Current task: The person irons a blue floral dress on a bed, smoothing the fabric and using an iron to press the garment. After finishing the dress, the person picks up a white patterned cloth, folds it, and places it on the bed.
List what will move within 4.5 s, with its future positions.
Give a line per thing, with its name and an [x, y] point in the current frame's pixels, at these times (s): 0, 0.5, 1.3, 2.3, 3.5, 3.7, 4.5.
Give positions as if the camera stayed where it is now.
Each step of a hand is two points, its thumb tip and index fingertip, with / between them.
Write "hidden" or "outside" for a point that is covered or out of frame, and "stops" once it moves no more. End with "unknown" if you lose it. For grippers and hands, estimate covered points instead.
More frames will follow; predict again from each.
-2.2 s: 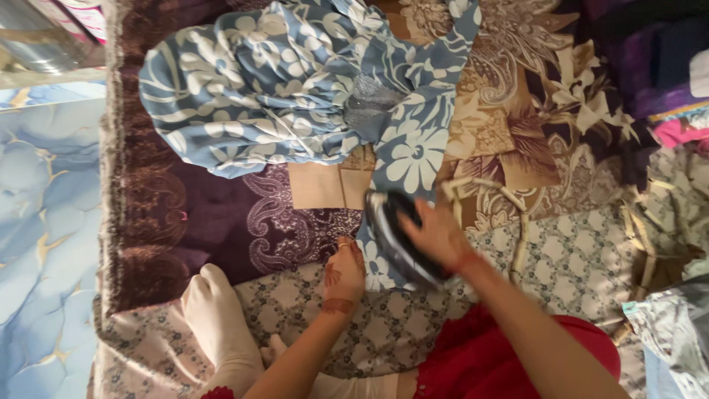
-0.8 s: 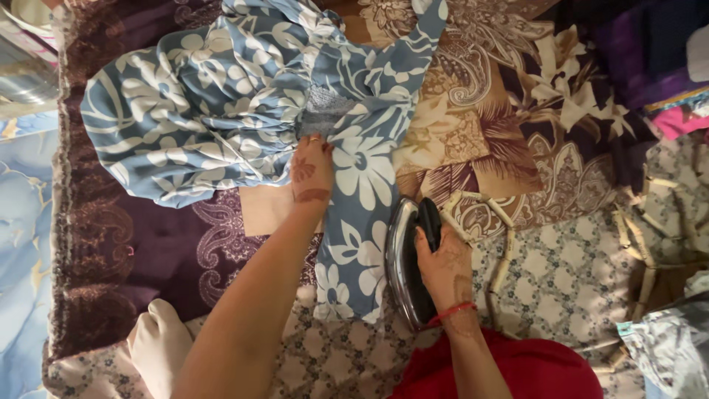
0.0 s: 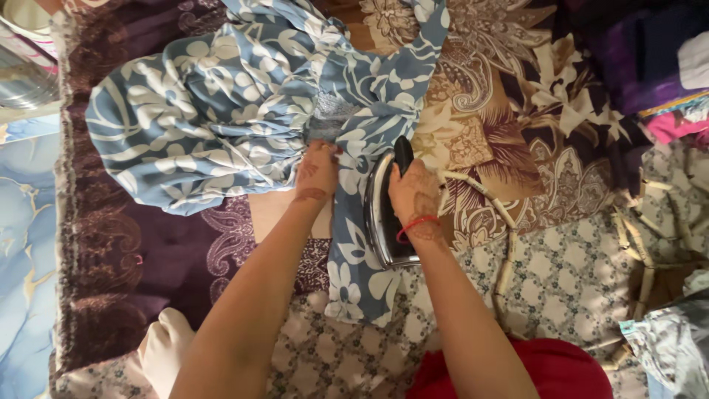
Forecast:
black and silver clothes iron: [392, 208] [399, 263] [386, 255] [361, 280] [363, 303] [349, 305] [376, 296]
left hand: [333, 158]/[335, 149] [345, 190]/[334, 154] [335, 251]/[327, 257] [311, 273]/[313, 279] [281, 300]/[279, 296] [262, 274]/[254, 265] [293, 241]/[297, 236]
right hand: [394, 168]/[412, 173] [410, 222]/[423, 225] [392, 215]/[405, 217] [355, 256]/[362, 244] [376, 317]/[371, 297] [359, 321]/[355, 302] [384, 303]/[381, 286]

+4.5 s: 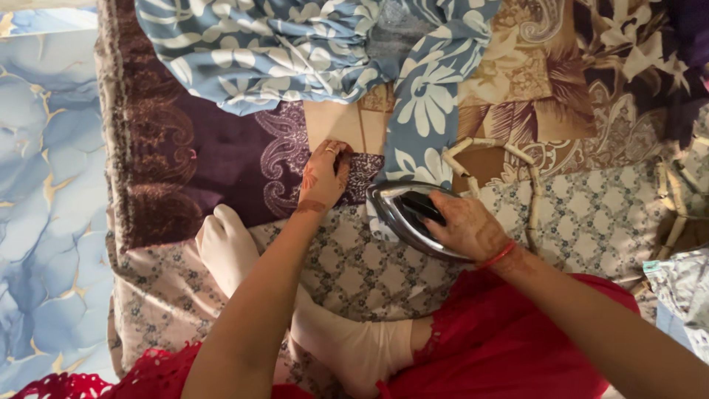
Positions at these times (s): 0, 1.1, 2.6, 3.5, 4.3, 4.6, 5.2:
black and silver clothes iron: [419, 219] [422, 177] [460, 155] [463, 104] [449, 173] [457, 107] [456, 177]
left hand: [341, 155]/[347, 151] [339, 152]/[344, 147] [365, 145]/[356, 144] [380, 133]/[375, 128] [382, 108]/[371, 97] [383, 106]/[372, 98] [381, 112]/[368, 97]
right hand: [426, 226]/[425, 210] [427, 163]/[428, 154] [468, 135]/[470, 142] [468, 75]/[472, 88] [456, 166]/[464, 164] [468, 78]/[466, 99] [461, 151]/[471, 153]

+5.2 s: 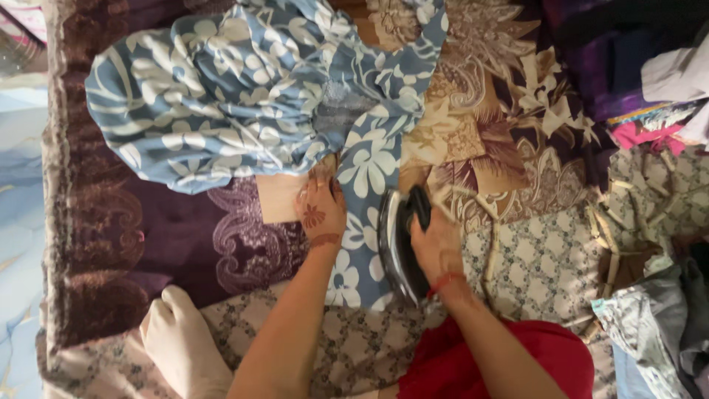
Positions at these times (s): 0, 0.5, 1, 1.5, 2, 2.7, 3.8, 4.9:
black and silver clothes iron: [405, 244] [485, 116] [500, 137] [500, 175] [507, 165] [507, 165] [507, 165] [492, 148]
blue floral dress: [286, 109] [286, 109] [286, 109] [302, 113] [309, 117] [310, 95] [306, 121] [288, 119]
left hand: [336, 180]/[323, 167] [347, 193]/[341, 176] [376, 219]/[384, 208] [408, 280]/[415, 272] [419, 206]/[412, 189] [332, 77]/[337, 63] [315, 193]/[296, 182] [304, 179]/[287, 180]
right hand: [415, 209]/[425, 209] [503, 98]/[514, 103] [483, 170]/[513, 168] [459, 216]/[476, 212] [401, 276]/[403, 255] [432, 266]/[434, 237] [416, 292]/[419, 282] [465, 182]/[501, 181]

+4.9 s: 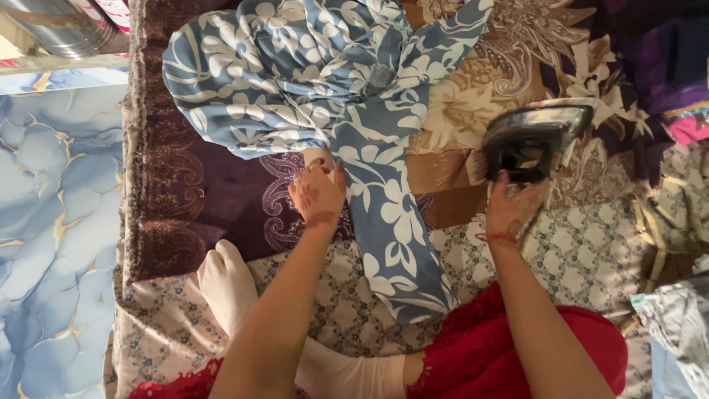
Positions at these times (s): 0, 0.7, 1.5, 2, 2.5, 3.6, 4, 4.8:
black and silver clothes iron: [534, 142] [446, 216] [409, 260] [397, 225] [360, 252] [366, 251] [392, 287] [417, 299]
left hand: [339, 165]/[323, 165] [329, 174]/[320, 173] [323, 182]/[307, 176] [321, 180]/[311, 177] [324, 182]/[321, 178] [316, 183]/[312, 178] [315, 183]/[309, 178] [355, 179]/[311, 168]
right hand: [503, 175]/[543, 176] [473, 201]/[472, 204] [421, 238]/[438, 246] [415, 203]/[424, 210] [376, 237]/[393, 234] [383, 224]/[402, 224] [412, 277]/[428, 280] [424, 292]/[430, 272]

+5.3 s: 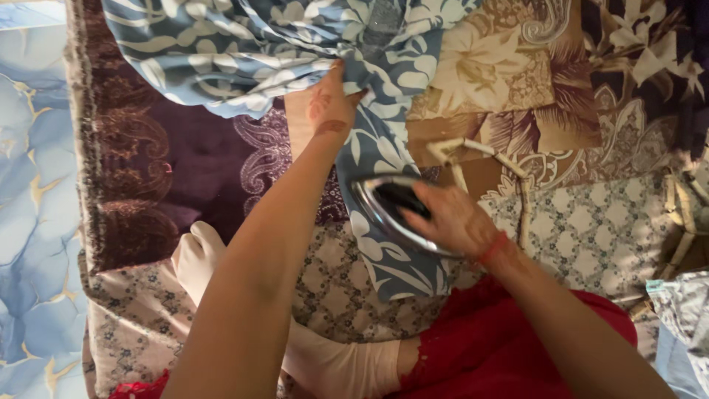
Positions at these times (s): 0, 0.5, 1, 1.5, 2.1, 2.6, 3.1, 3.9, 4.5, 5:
black and silver clothes iron: [403, 213] [415, 272] [421, 289] [410, 298] [545, 102] outside outside [652, 32] stops
blue floral dress: [312, 49] [320, 18] [320, 18] [320, 18] [320, 18] [320, 18] [320, 18] [320, 18] [320, 18] [340, 29]
left hand: [364, 91]/[340, 57] [344, 112]/[317, 79] [338, 124]/[320, 95] [327, 106]/[332, 101] [342, 124]/[322, 107] [344, 117]/[328, 93] [334, 127]/[320, 102] [324, 135]/[312, 113] [325, 154]/[322, 123] [362, 206]/[381, 173]
right hand: [405, 212]/[403, 189] [418, 288]/[416, 268] [433, 300]/[423, 280] [410, 297]/[412, 271] [572, 78]/[561, 94] outside [555, 28]/[581, 9] [537, 113]/[597, 92] [589, 155]/[604, 149] [371, 120]/[375, 95]

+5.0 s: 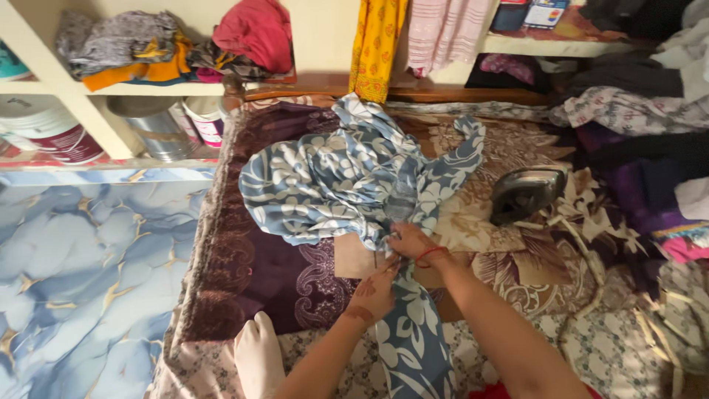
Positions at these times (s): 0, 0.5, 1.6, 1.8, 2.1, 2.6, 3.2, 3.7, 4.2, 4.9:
blue floral dress: [366, 193] [352, 192] [421, 40] [412, 36] [437, 60] outside outside outside outside [386, 18]
left hand: [388, 289]/[399, 265] [414, 294]/[395, 262] outside outside outside outside outside outside outside [352, 72]/[344, 52]
right hand: [390, 241]/[391, 226] [427, 198]/[431, 199] unknown

